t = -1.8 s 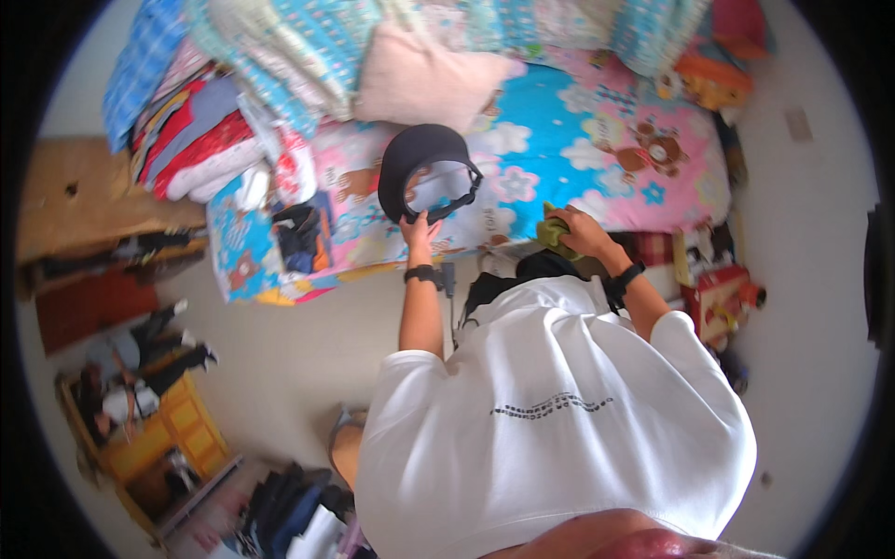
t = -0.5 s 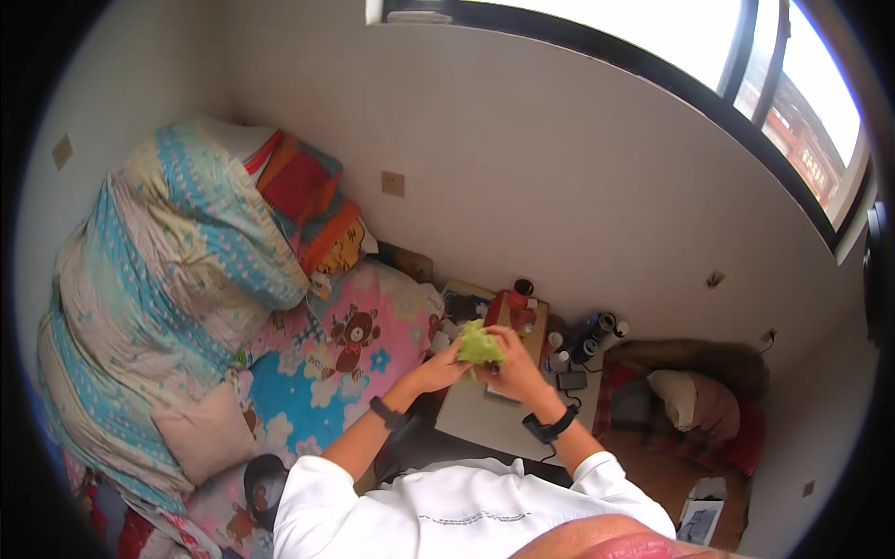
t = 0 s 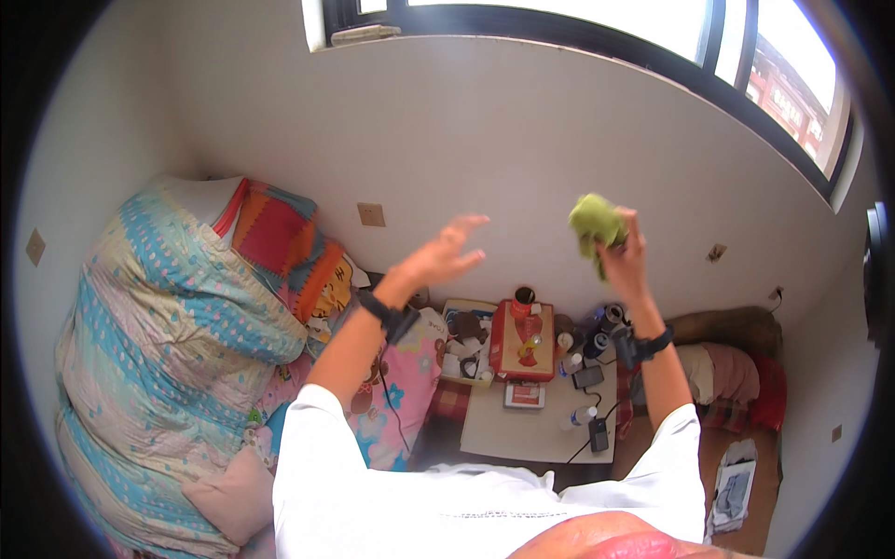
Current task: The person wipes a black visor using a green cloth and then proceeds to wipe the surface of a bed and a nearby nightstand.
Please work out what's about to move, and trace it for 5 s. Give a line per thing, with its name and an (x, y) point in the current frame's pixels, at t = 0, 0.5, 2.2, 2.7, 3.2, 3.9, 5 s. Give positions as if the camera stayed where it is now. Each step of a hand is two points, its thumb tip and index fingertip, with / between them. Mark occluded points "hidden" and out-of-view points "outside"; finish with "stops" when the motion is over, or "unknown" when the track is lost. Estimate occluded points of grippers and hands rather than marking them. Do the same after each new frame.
green cloth: (596, 226) (661, 163) (373, 256) (401, 254) (456, 339) (513, 416) (564, 488)
left hand: (482, 256)/(486, 222) (340, 226)/(339, 228) (369, 253)/(371, 248) (396, 258)/(396, 248) (450, 334)/(454, 330) (506, 420)/(511, 408) (479, 441)/(486, 426)
right hand: (599, 239)/(612, 217) (665, 159)/(679, 145) unknown

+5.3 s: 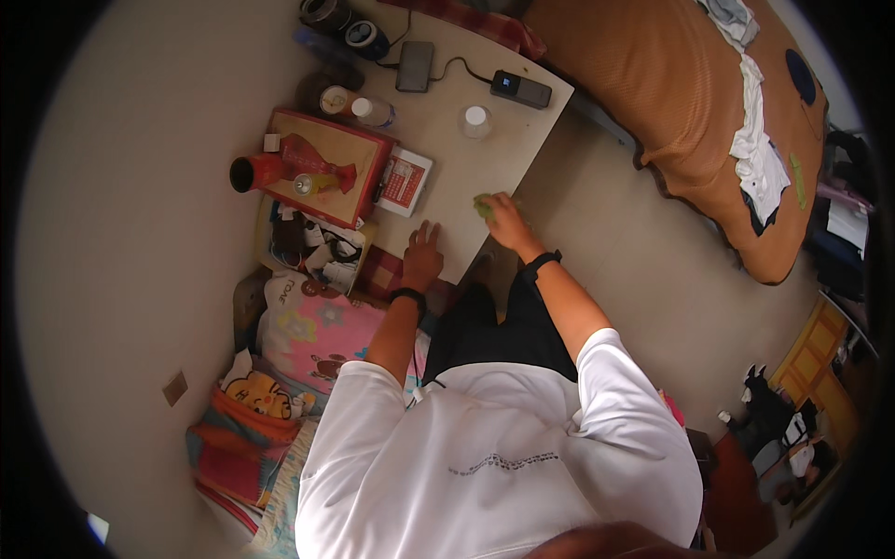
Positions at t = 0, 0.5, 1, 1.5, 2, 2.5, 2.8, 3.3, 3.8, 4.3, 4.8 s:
green cloth: (485, 207) (497, 186) (470, 229) (439, 212) (464, 215) (444, 247) (463, 235) (447, 219) (461, 224) (436, 236) (471, 201)
left hand: (437, 257)/(435, 226) (438, 257)/(438, 225) (457, 262)/(452, 235) (451, 235)/(436, 214) (468, 232)/(457, 216) (441, 262)/(443, 242) (457, 245)/(453, 223) (440, 252)/(428, 231) (452, 243)/(433, 221) (436, 260)/(408, 238) (476, 233)/(462, 207)
right hand: (497, 208)/(497, 190) (503, 198)/(495, 181) (471, 252)/(460, 237) (434, 217)/(441, 204) (472, 232)/(473, 216) (450, 269)/(448, 256) (482, 233)/(470, 218) (455, 258)/(444, 235) (489, 253)/(481, 230) (460, 274)/(452, 251) (496, 234)/(489, 201)

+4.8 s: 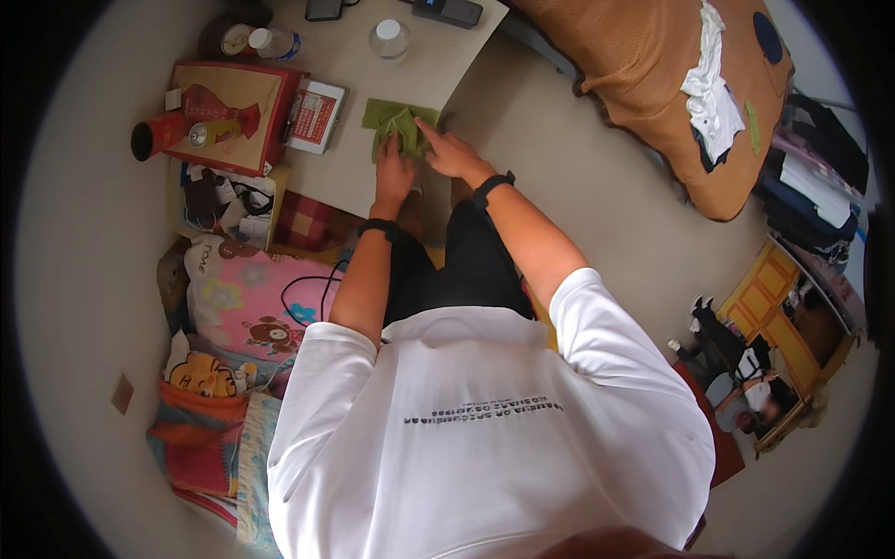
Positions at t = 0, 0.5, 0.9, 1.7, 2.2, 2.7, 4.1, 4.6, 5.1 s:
green cloth: (400, 123) (363, 166) (392, 124) (388, 147) (378, 144) (431, 87) (431, 120) (462, 77) (464, 80)
left hand: (406, 158)/(390, 131) (366, 204)/(346, 180) (421, 159)/(402, 126) (442, 141)/(419, 119) (385, 196)/(368, 165) (413, 153)/(406, 119) (411, 152)/(384, 111) (403, 152)/(376, 112) (417, 178)/(378, 155)
right hand: (429, 158)/(420, 123) (403, 184)/(389, 157) (447, 121)/(418, 92) (478, 113)/(456, 92) (411, 174)/(378, 160) (467, 104)/(446, 76) (441, 131)/(423, 113) (460, 100)/(451, 70) (458, 83)/(456, 72)

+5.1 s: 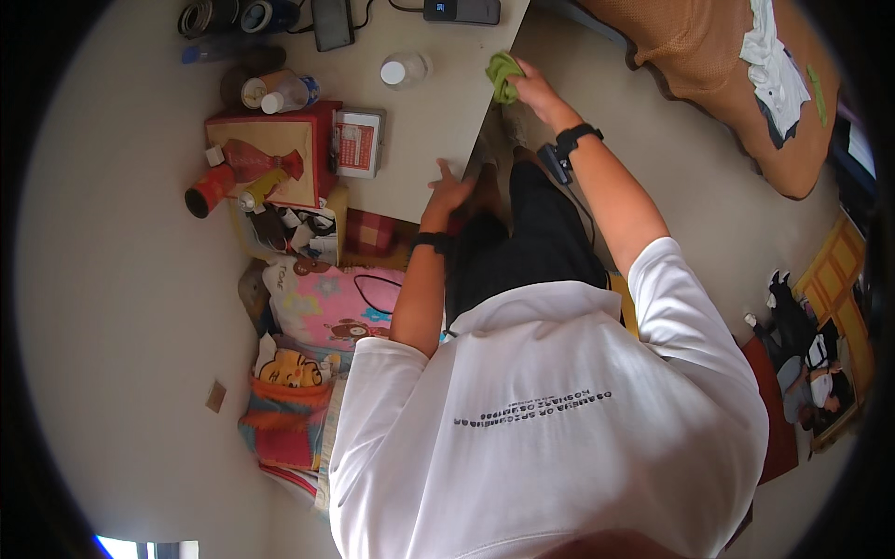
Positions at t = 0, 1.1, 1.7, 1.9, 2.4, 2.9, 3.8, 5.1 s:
green cloth: (503, 77) (540, 146) (701, 163) (745, 161) (774, 129) (776, 193) (783, 154) (800, 201)
left hand: (472, 181)/(432, 160) (544, 166)/(530, 116) (684, 189)/(691, 134) (736, 191)/(744, 134) (774, 135)/(775, 113) (767, 112)/(768, 99) (793, 110)/(800, 114) (789, 122)/(791, 113)
right hand: (497, 82)/(494, 68) (541, 172)/(530, 137) (704, 175)/(695, 160) (745, 164)/(733, 147) (777, 131)/(765, 127) (781, 189)/(782, 193) (784, 157)/(784, 157) (802, 198)/(801, 199)

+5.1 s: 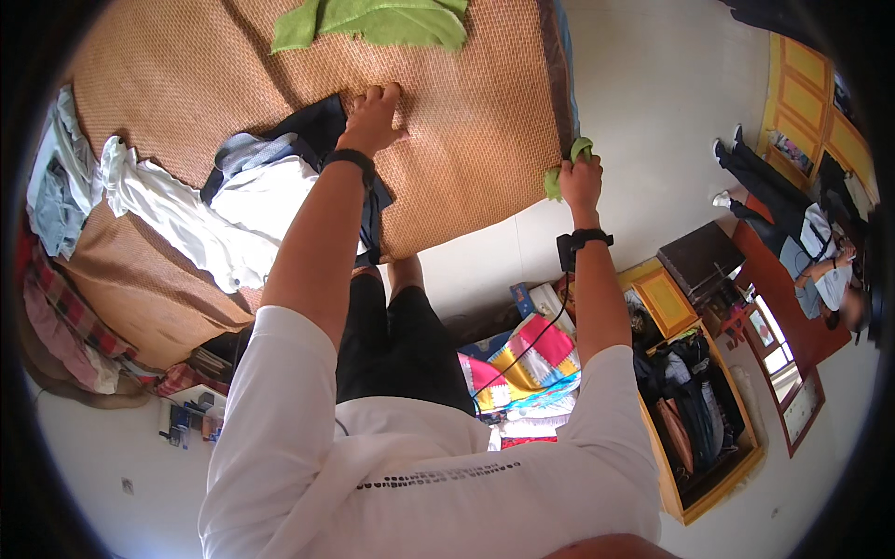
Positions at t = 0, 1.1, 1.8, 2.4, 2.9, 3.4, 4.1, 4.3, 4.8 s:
green cloth: (568, 168) (557, 120) (558, 230) (556, 159) (491, 156) (475, 156) (439, 149) (489, 136) (504, 157)
left hand: (402, 122)/(392, 101) (398, 103)/(394, 96) (399, 125)/(387, 98) (392, 127)/(380, 100) (395, 134)/(380, 99) (396, 133)/(375, 106) (394, 123)/(385, 82) (385, 122)/(378, 83) (420, 230)/(421, 200)
right hand: (566, 161)/(576, 155) (556, 115)/(576, 98) (569, 218)/(575, 203) (527, 180)/(543, 153) (469, 190)/(469, 157) (483, 174)/(463, 160) (417, 187)/(409, 156) (460, 175)/(456, 149) (488, 169)/(487, 154)

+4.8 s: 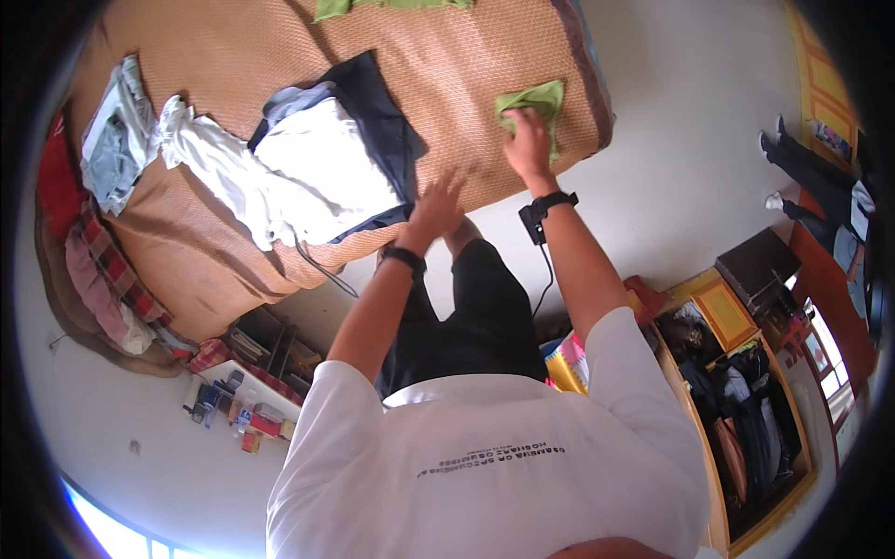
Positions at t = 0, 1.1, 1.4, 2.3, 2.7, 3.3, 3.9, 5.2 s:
green cloth: (531, 113) (374, 264) (324, 281) (304, 270) (252, 303) (241, 260) (246, 287) (245, 304)
left hand: (453, 192)/(453, 161) (231, 262)/(233, 258) (253, 268)/(231, 259) (231, 304)/(231, 295) (201, 302)/(186, 303) (177, 328)/(174, 328) (174, 320)/(176, 320) (216, 331)/(221, 333)
right hand: (517, 128)/(513, 111) (390, 247)/(381, 242) (321, 270)/(302, 236) (302, 270)/(290, 241) (243, 295)/(237, 263) (228, 250)/(224, 218) (241, 284)/(234, 257) (241, 305)/(245, 300)

